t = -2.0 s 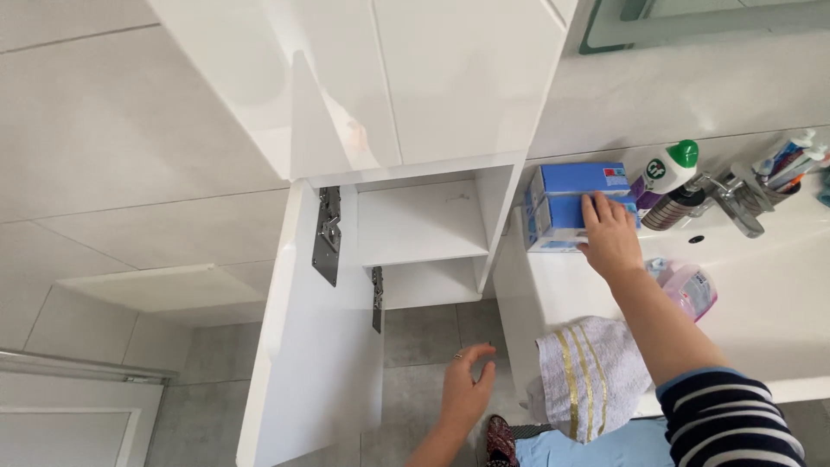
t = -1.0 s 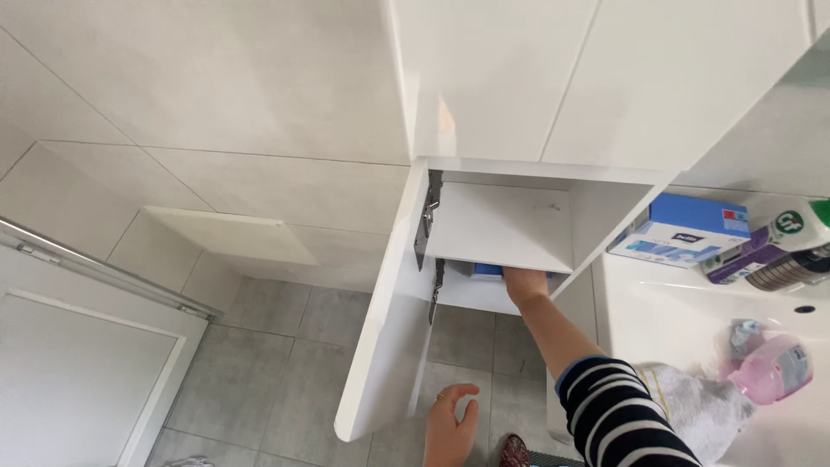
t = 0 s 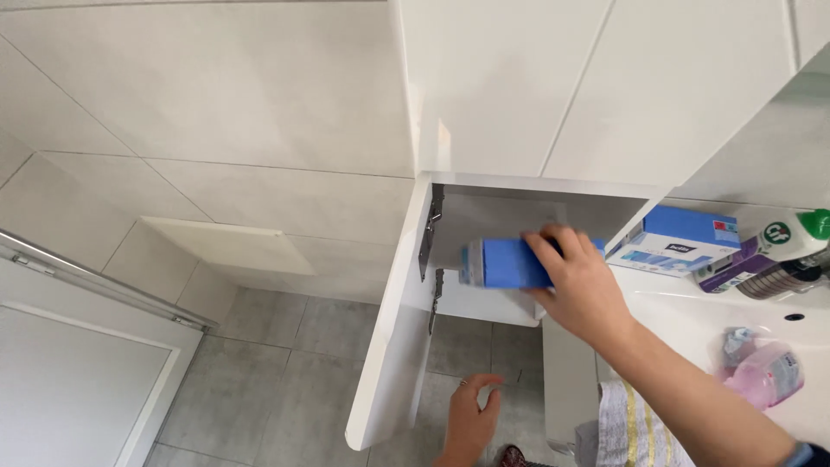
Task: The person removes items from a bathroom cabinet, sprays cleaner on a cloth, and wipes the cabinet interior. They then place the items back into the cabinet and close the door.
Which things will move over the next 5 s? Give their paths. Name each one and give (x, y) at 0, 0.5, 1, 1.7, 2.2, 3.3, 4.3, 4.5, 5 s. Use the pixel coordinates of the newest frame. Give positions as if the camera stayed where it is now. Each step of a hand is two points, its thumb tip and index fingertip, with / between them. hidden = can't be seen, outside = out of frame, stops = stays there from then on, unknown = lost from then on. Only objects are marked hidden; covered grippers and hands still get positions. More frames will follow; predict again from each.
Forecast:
blue and white Bella box: (521, 262) (515, 205) (544, 207) (544, 207) (544, 207) hidden hidden hidden hidden
blue and white Bella box: (677, 241) (677, 241) (677, 241) (651, 271) (515, 254) (530, 219) stops
Cif cleaner bottle with green cap: (759, 252) (759, 252) (759, 252) (759, 252) (759, 252) (748, 254) (498, 315) (492, 289) (494, 278)
left hand: (497, 388)/(502, 380) (492, 388)/(499, 379) (504, 383)/(511, 376) (506, 376)/(511, 368) (501, 376)/(506, 367) (506, 342)/(506, 322) (476, 395)/(482, 391) (468, 406)/(476, 400) (456, 412)/(464, 405)
right hand: (530, 289)/(526, 236) (515, 203)/(523, 170) (571, 268)/(566, 265) (671, 295)/(666, 250) (532, 279)/(529, 225) (751, 236)/(828, 228) (511, 303)/(525, 305) (506, 273)/(522, 274) (495, 263)/(504, 268)

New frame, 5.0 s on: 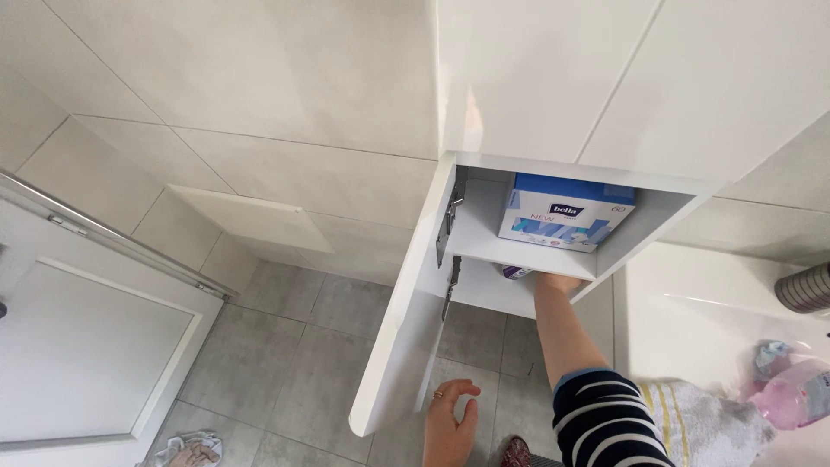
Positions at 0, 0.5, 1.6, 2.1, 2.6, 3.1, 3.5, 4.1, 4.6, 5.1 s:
grey towel with yellow stripes: (700, 425) (700, 425) (682, 435) (651, 409) (615, 458) outside outside outside (644, 400) (729, 424)
white lower cabinet door: (407, 301) (407, 301) (407, 301) (407, 301) (407, 301) (407, 301) (418, 295) (543, 291) (540, 245) (550, 240)
left hand: (470, 401)/(479, 395) (462, 409)/(471, 401) (545, 402)/(554, 400) (613, 382)/(600, 363) (554, 380)/(556, 379) (392, 429)/(351, 379) (425, 367)/(420, 364) (622, 398)/(553, 306) (647, 289)/(572, 239) (682, 368)/(606, 285)
right hand: (521, 255)/(530, 261) (500, 255)/(516, 258) (691, 395)/(768, 428) (604, 398)/(610, 405) (559, 450)/(596, 385) (556, 425)/(570, 400) (479, 462)/(486, 415) (581, 373)/(588, 364) (600, 265)/(621, 258) (672, 318)/(661, 310)

